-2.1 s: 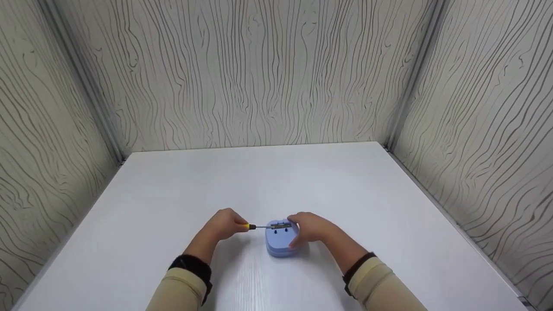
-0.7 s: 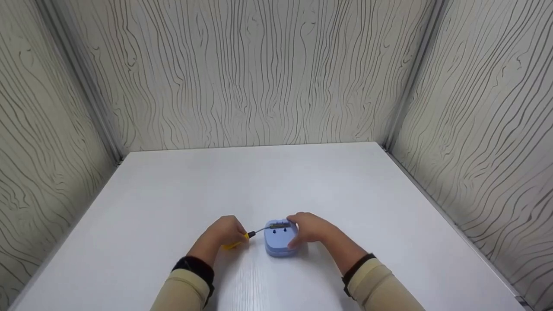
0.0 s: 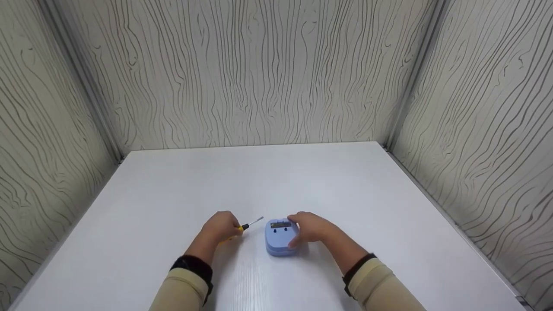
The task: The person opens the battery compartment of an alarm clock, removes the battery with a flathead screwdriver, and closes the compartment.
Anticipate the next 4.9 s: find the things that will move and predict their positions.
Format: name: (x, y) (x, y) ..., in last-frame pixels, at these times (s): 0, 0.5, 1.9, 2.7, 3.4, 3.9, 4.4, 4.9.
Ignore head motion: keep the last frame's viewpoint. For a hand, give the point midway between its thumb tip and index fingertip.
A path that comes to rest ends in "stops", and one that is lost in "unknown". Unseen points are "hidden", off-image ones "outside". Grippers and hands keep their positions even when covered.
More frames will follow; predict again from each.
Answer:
yellow-handled screwdriver: (242, 228) (244, 227) (247, 232) (255, 228) hidden hidden hidden hidden
left hand: (247, 241) (248, 238) (248, 241) (267, 241) (281, 243) stops
right hand: (295, 239) (295, 239) (295, 239) (295, 240) (295, 239) (295, 239) (285, 234) (279, 234)

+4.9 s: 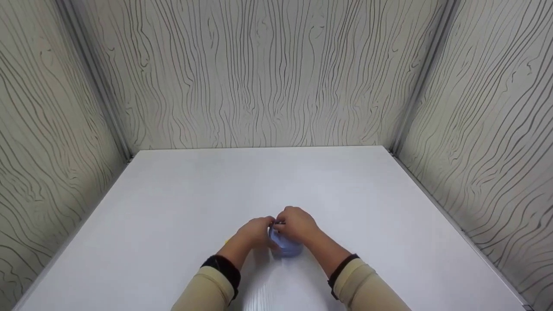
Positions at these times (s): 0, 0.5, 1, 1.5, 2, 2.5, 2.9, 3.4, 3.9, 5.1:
right hand: (283, 234) (282, 234) (282, 233) (283, 230) (284, 227) (295, 223) (308, 224) (321, 228) (325, 228) (316, 238)

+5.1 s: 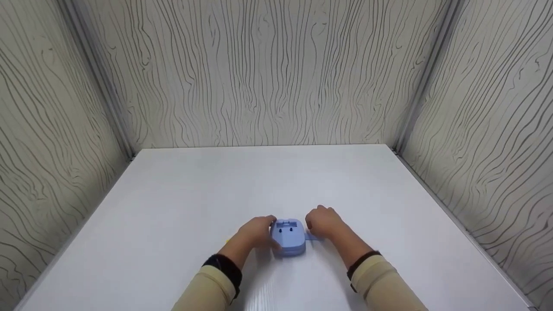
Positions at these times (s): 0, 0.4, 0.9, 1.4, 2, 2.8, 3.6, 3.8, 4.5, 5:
blue battery cover: (314, 237) (313, 236) (311, 230) (303, 216) (288, 220) (284, 223) stops
right hand: (318, 237) (318, 237) (319, 231) (312, 221) (298, 224) (293, 226) (291, 227) (291, 227) (295, 230) (295, 231)

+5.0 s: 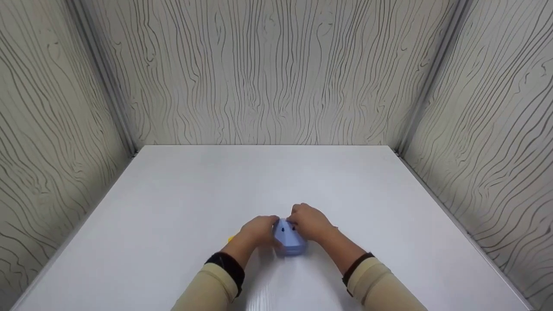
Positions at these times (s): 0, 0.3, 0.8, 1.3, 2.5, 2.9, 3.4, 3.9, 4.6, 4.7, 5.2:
blue alarm clock: (290, 237) (290, 237) (289, 237) (289, 237) (290, 229) (290, 226) (289, 216) (289, 215) (289, 224) (288, 227) (287, 231)
left hand: (288, 240) (288, 240) (287, 240) (288, 240) (287, 230) (288, 231) (286, 222) (287, 216) (285, 233) (285, 236) (284, 241)
right hand: (296, 231) (297, 231) (293, 240) (295, 244) (297, 232) (296, 228) (300, 222) (303, 215) (302, 225) (302, 228) (302, 231)

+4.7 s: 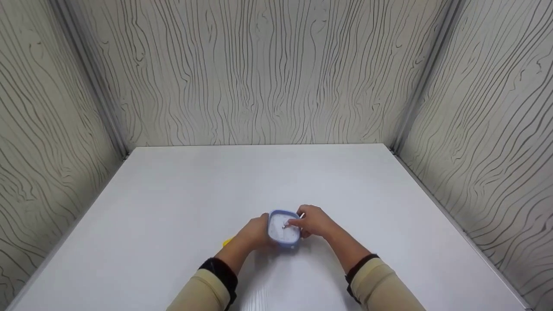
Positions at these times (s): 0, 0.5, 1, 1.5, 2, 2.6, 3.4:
left hand: (281, 239) (280, 243) (277, 237) (271, 231) (254, 189) (252, 192) unknown
right hand: (298, 230) (298, 233) (300, 230) (308, 211) (326, 184) (326, 185) unknown

